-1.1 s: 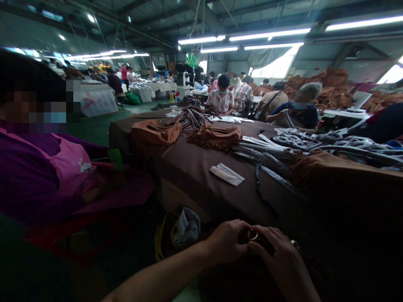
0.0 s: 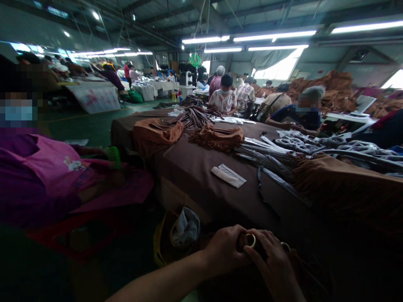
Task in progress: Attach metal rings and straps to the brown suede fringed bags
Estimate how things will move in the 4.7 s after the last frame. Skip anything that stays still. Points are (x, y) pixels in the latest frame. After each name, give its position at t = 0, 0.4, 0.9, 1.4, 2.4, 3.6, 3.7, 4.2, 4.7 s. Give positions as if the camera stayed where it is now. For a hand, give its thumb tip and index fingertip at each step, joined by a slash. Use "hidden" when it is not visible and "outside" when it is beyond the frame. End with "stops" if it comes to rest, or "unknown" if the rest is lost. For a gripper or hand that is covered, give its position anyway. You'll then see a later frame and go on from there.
brown suede fringed bag: (244, 280) (245, 285) (247, 287) (240, 296) (238, 292) (236, 288) (236, 285) (232, 283) (231, 289)
metal ring: (250, 241) (251, 247) (250, 251) (245, 262) (244, 250) (239, 248) (239, 245) (239, 240) (242, 250)
left hand: (253, 258)/(251, 238) (255, 268)/(252, 241) (255, 273)/(248, 233) (249, 274)/(246, 244) (239, 279)/(244, 256) (241, 275)/(248, 258) (241, 253)/(245, 247) (242, 251)/(243, 236) (243, 268)/(245, 236)
right hand: (248, 246)/(248, 234) (248, 252)/(247, 241) (252, 248)/(253, 247) (243, 266)/(250, 284) (239, 257)/(240, 250) (242, 243)/(236, 244) (242, 241)/(237, 240) (241, 240)/(239, 244) (244, 243)/(242, 255)

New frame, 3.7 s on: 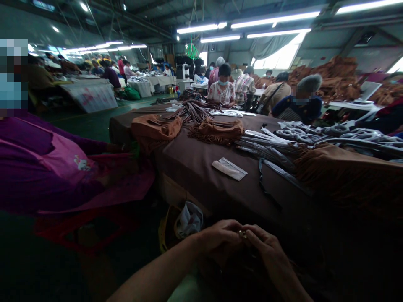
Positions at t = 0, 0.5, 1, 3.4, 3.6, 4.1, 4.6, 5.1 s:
brown suede fringed bag: (241, 272) (236, 269) (235, 276) (246, 277) (246, 279) (238, 282) (241, 276) (242, 276)
plastic-wrapped brown strap: hidden hidden hidden hidden (283, 269) (272, 280) (278, 273) (280, 268)
left hand: (244, 242)/(249, 236) (246, 240)/(245, 226) (247, 256)/(248, 225) (247, 253)/(240, 234) (246, 254)/(239, 237) (243, 251)/(243, 234) (244, 252)/(241, 235) (244, 255)/(239, 237)
right hand: (245, 230)/(240, 230) (244, 230)/(242, 234) (247, 233)/(246, 243) unknown

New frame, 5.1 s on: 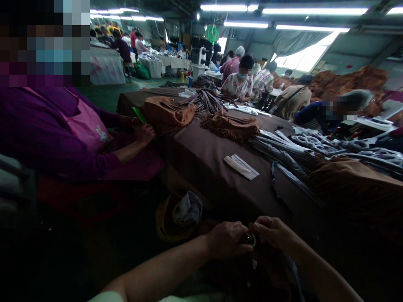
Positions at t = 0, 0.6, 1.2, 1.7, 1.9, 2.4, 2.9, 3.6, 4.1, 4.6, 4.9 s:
brown suede fringed bag: (249, 272) (250, 279) (245, 276) (250, 285) (246, 284) (247, 277) (252, 277) (263, 292) (268, 295) (264, 295) (261, 293)
plastic-wrapped brown strap: (293, 273) (300, 275) (288, 290) (298, 296) (286, 301) outside hidden hidden hidden hidden (261, 251)
metal ring: (251, 240) (254, 254) (243, 245) (249, 253) (246, 248) (248, 246) hidden hidden hidden (258, 258) (254, 256)
left hand: (252, 253)/(248, 235) (254, 269)/(250, 248) (246, 245)/(245, 236) (253, 267)/(243, 250) (252, 264)/(243, 250) (250, 261)/(243, 245) (254, 274)/(245, 253) (262, 283)/(254, 254) (265, 277)/(255, 255) (264, 266)/(259, 260) (260, 249)/(257, 252)
right hand: (252, 224)/(256, 232) (257, 243)/(263, 250) (251, 237)/(254, 251) (255, 249)/(259, 267) (253, 247)/(252, 262) (252, 247)/(255, 266) (258, 257)/(271, 271) (262, 263)/(279, 278) (266, 262)/(273, 277) (264, 262)/(273, 279) (261, 257)/(270, 274)

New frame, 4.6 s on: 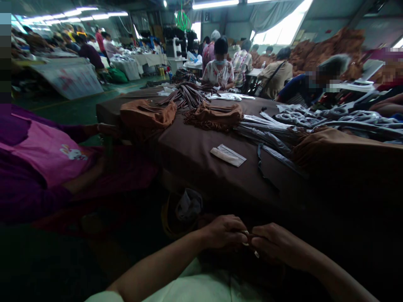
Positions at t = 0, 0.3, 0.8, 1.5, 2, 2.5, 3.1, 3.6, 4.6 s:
brown suede fringed bag: (249, 268) (245, 268) (242, 266) (252, 258) (252, 258) (252, 258) (252, 258) (252, 258) (270, 273)
plastic-wrapped brown strap: hidden (247, 231) (244, 230) (255, 221) (283, 194) (288, 181) (203, 186) (204, 184) (202, 213)
metal ring: (246, 237) (241, 236) (239, 231) (228, 217) (220, 207) hidden hidden hidden hidden
left hand: (251, 243)/(248, 239) (244, 230)/(245, 232) (244, 232)/(242, 231) (253, 223)/(245, 220) (238, 190)/(233, 189) (301, 192)/(284, 196) (262, 197)/(255, 201) (266, 188)/(257, 195) (281, 230)/(267, 227)
right hand: (251, 240)/(261, 252) (247, 236)/(258, 248) (246, 235)/(252, 244) (267, 235)/(267, 231) (348, 205)/(333, 203) (296, 153)/(288, 164) (270, 150)/(271, 151) (281, 170)/(278, 172) (287, 263)/(287, 263)

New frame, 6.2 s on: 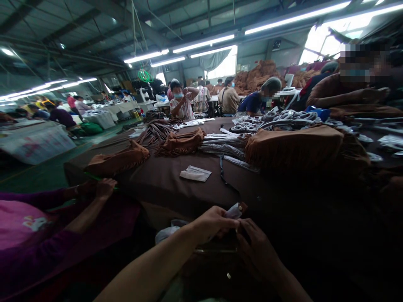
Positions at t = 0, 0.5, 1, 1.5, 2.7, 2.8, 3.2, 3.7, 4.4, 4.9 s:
brown suede fringed bag: (224, 270) (220, 269) (220, 269) (219, 271) (217, 274) (217, 274) (217, 274) (217, 273) (216, 276) (214, 276)
plastic-wrapped brown strap: (167, 233) (169, 219) (174, 216) (173, 216) (170, 221) (170, 219) (170, 219) (170, 219) (168, 227) (165, 237)
left hand: (242, 222)/(235, 226) (229, 233)/(230, 235) (231, 230)/(225, 230) (229, 231)/(222, 231) (228, 236)/(225, 233) (227, 236)/(225, 232) (228, 235)/(226, 230) (227, 236)/(223, 233) (227, 239)/(226, 235) (227, 240)/(227, 236)
right hand: (240, 233)/(234, 225) (240, 229)/(237, 222) (241, 228)/(237, 221) (238, 231)/(235, 222) (235, 237)/(231, 230) (236, 236)/(232, 228) (236, 239)/(230, 235) (236, 238)/(230, 232) (237, 238)/(233, 228) (238, 239)/(234, 232)

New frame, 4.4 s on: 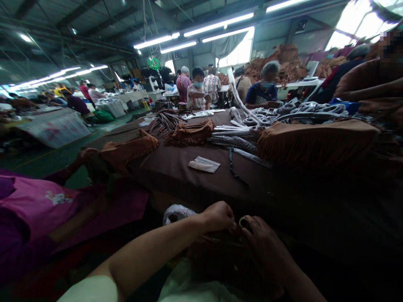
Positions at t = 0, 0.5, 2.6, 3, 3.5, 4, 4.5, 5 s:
brown suede fringed bag: (224, 262) (221, 262) (215, 266) (222, 269) (228, 273) (228, 274) (230, 278) (229, 284)
plastic-wrapped brown strap: (178, 212) (175, 221) (180, 221) (179, 216) (182, 219) (181, 221) (181, 224) (177, 231)
metal ring: (244, 223) (244, 224) hidden (241, 230) (245, 234) (246, 234) (243, 239) (243, 242)
left hand: (236, 229)/(234, 225) (235, 230)/(234, 226) (240, 233)/(237, 235) (242, 238)/(237, 238) (246, 237)/(240, 241) (237, 245)/(237, 240) (237, 251)/(236, 247) (240, 251)/(238, 251)
right hand: (246, 230)/(242, 220) (246, 230)/(242, 223) (240, 247)/(235, 234) (242, 244)/(238, 236) (248, 241)/(248, 246) (249, 241)/(249, 244) (245, 246)/(245, 247) (245, 250)/(245, 250)

